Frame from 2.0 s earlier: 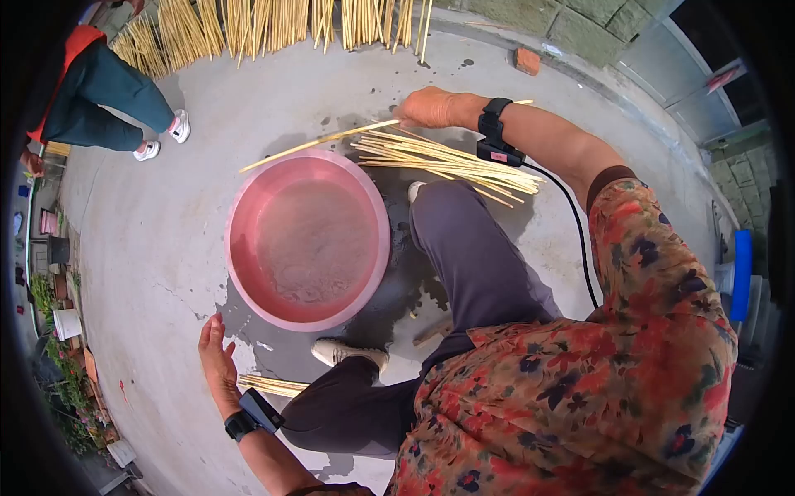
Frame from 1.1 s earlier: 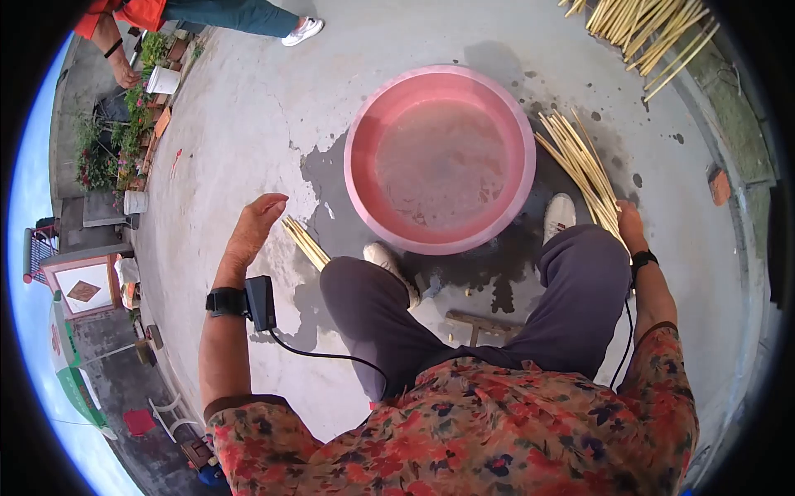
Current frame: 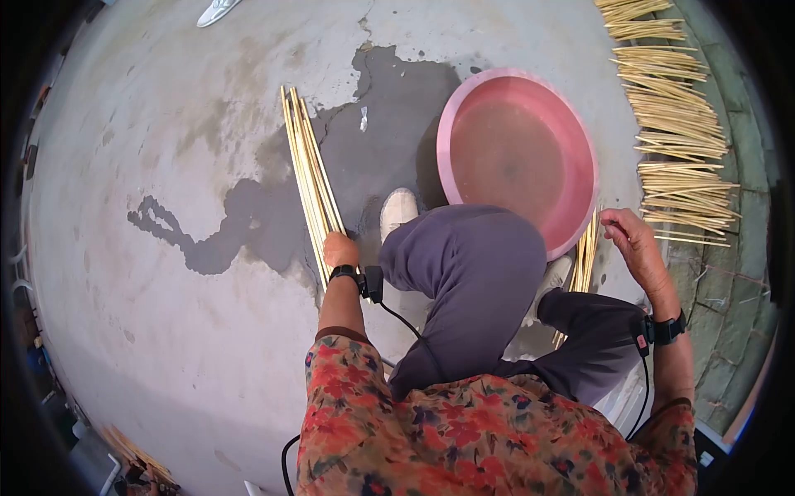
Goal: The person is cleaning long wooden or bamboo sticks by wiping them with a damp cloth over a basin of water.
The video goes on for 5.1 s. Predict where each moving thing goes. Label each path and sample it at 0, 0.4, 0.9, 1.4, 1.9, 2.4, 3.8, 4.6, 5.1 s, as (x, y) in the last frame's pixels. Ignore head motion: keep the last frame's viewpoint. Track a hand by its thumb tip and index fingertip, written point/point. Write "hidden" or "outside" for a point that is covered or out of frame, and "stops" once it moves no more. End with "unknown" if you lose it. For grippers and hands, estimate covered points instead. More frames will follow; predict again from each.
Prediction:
pair of slender bamboo sticks: hidden hidden (319, 186) (277, 117) (708, 85) (570, 48) (488, 91) (552, 102) (568, 115)
left hand: (348, 236)/(342, 237) (340, 235)/(333, 236) (338, 234)/(335, 237) (323, 175)/(323, 183) (704, 157)/(696, 160) (601, 156)/(596, 162) (516, 118)/(520, 122) (573, 78)/(575, 93) (583, 65)/(586, 73)
right hand: (612, 225)/(608, 212) (600, 236)/(597, 222) (589, 243)/(586, 231) (607, 251)/(603, 236) (690, 213)/(665, 186) (586, 182)/(586, 176) (551, 163)/(542, 165) (568, 156)/(569, 142) (567, 154)/(553, 155)

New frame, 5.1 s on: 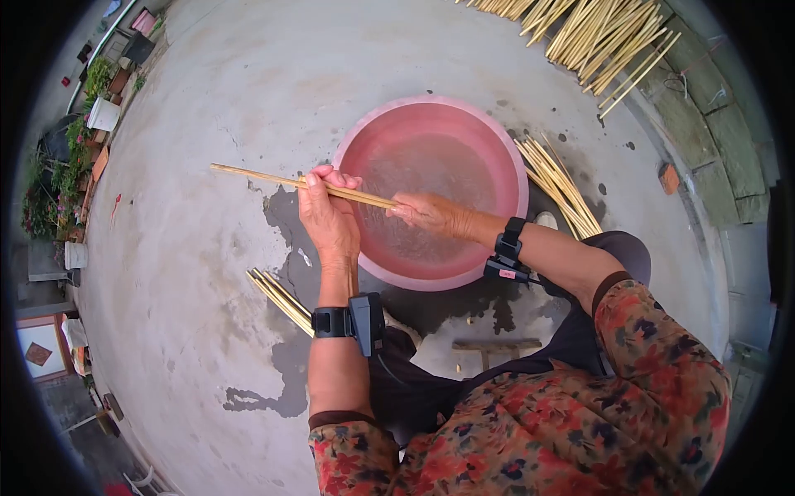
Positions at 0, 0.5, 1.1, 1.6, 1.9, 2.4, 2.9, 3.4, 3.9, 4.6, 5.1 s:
pair of slender bamboo sticks: (354, 196) (339, 218) (326, 180) (339, 188) (354, 176) (341, 176) (342, 207) (388, 197) (378, 189) (414, 214) (443, 137)
left hand: (304, 171)/(317, 165) (243, 204)/(256, 199) (344, 167)/(357, 164) (304, 172)/(317, 172) (343, 160)/(357, 160) (343, 161)/(358, 163) (266, 191)/(279, 189) (273, 198)/(283, 180) (305, 174)/(313, 166) (244, 228)/(255, 219) (406, 175)/(413, 170)
right hand: (396, 208)/(396, 211) (440, 224)/(443, 215) (442, 206)/(438, 204) (477, 187)/(454, 191) (477, 175)/(470, 190) (459, 197)/(465, 202) (472, 217)/(465, 201) (519, 191)/(501, 178) (494, 202)/(483, 183) (517, 204)/(512, 196) (493, 175)/(482, 189)

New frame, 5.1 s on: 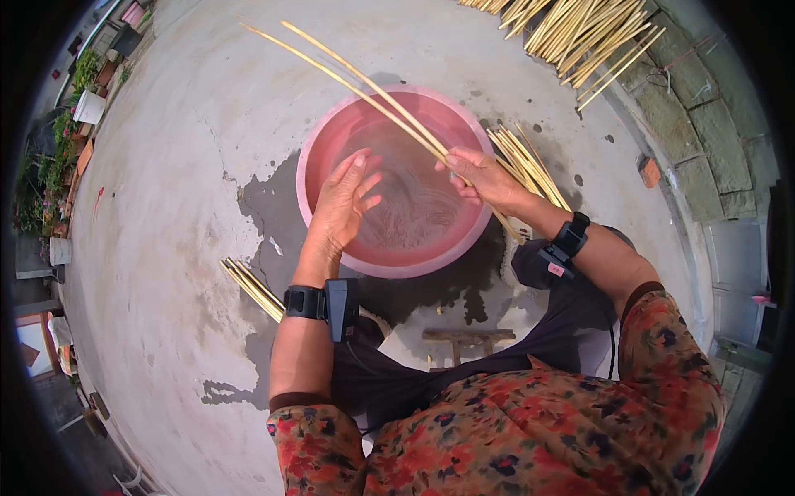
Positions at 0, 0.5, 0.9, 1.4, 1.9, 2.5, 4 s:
pair of slender bamboo sticks: (400, 118) (357, 139) (393, 136) (325, 225) (339, 227) (355, 219) (562, 70)
left hand: (361, 155)/(371, 152) (355, 172)/(363, 170) (370, 185)/(377, 185) (302, 245)/(305, 249) (340, 225)/(336, 231) (352, 216)/(345, 220) (344, 193)/(325, 185)
right hand: (450, 155)/(441, 170) (396, 163)/(395, 171) (398, 107)/(383, 109) (463, 151)/(458, 149) (412, 170)/(405, 180) (374, 209)/(358, 201) (567, 52)/(546, 49)

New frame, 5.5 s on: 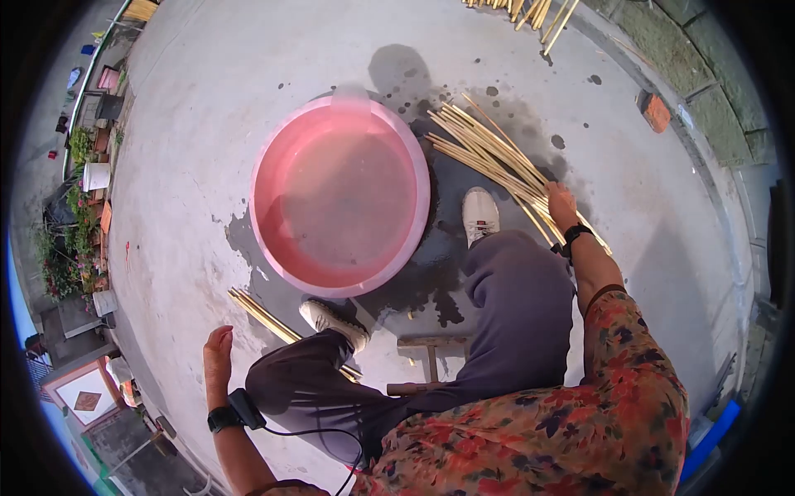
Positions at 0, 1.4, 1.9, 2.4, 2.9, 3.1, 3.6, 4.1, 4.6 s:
pair of thicker bamboo sticks: hidden hidden (299, 334) (131, 338) (180, 216) (195, 216) (205, 207) (243, 242) (293, 211)
left hand: (229, 331)/(230, 326) (326, 347)/(318, 351) (324, 347)/(329, 347) (155, 329)/(158, 318) (211, 206)/(219, 201) (229, 198)/(240, 198) (239, 194)/(249, 189) (172, 271)/(176, 258) (221, 213)/(226, 211)
right hand: (550, 191)/(547, 187) (331, 240)/(323, 235) (339, 248)/(332, 241) (251, 255)/(254, 258) (281, 196)/(284, 217) (298, 182)/(303, 205) (298, 223)/(299, 206) (370, 196)/(371, 183) (279, 220)/(280, 209)

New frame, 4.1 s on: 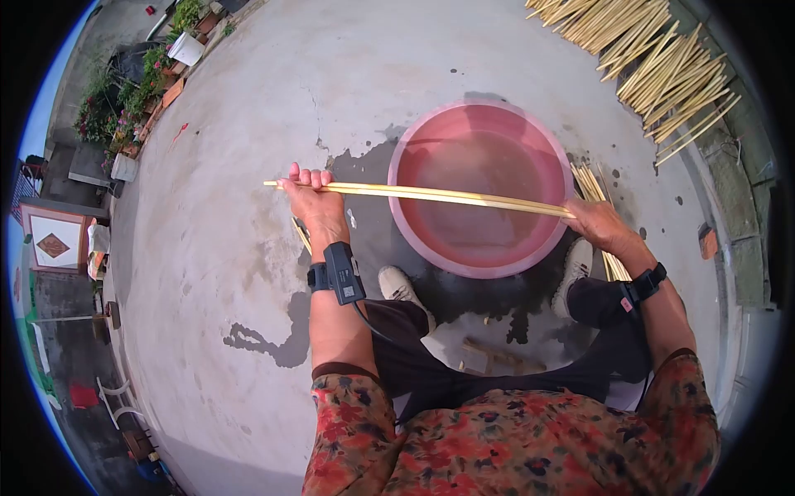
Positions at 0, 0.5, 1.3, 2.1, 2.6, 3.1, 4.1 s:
pair of thicker bamboo sticks: (429, 193) (513, 199) (538, 194) (452, 172) (431, 145) (424, 146) (419, 158)
left hand: (287, 174)/(304, 163) (424, 150)/(435, 152) (487, 147)/(499, 143) (308, 148)/(322, 147) (441, 135)/(455, 135) (433, 133)/(448, 136) (369, 136)/(386, 139)
right hand: (571, 223)/(574, 212) (489, 197)/(492, 185) (501, 174)/(491, 180) (572, 192)/(569, 202) (541, 194)/(541, 203) (534, 192)/(528, 202) (552, 194)/(551, 205)

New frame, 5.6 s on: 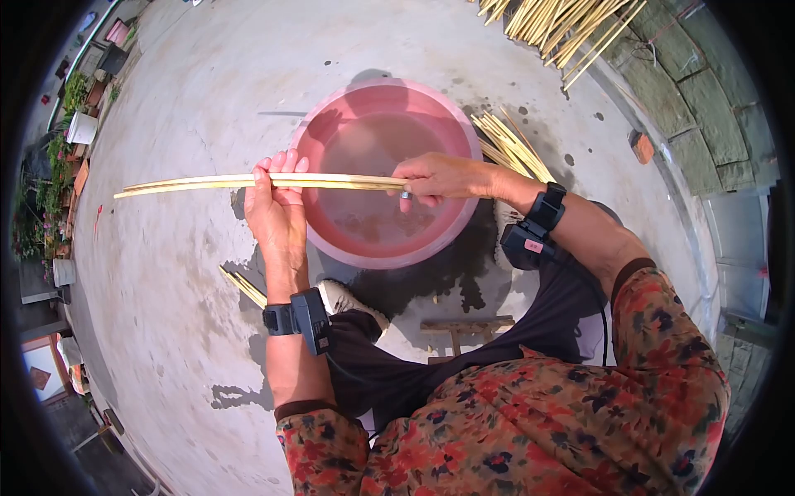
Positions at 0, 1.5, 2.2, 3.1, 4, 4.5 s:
pair of thicker bamboo sticks: (267, 181) (244, 172) (241, 209) (268, 190) (245, 199) (279, 190)
left hand: (255, 168)/(269, 162) (268, 161)/(282, 154) (252, 194)/(259, 189) (274, 171)/(287, 169) (295, 183)/(302, 177) (279, 180)/(292, 175)
right hand: (404, 186)/(403, 196) (369, 195)/(374, 198) (438, 150)/(433, 150) (348, 188)/(343, 178) (369, 162)/(362, 174) (360, 196)/(350, 182)

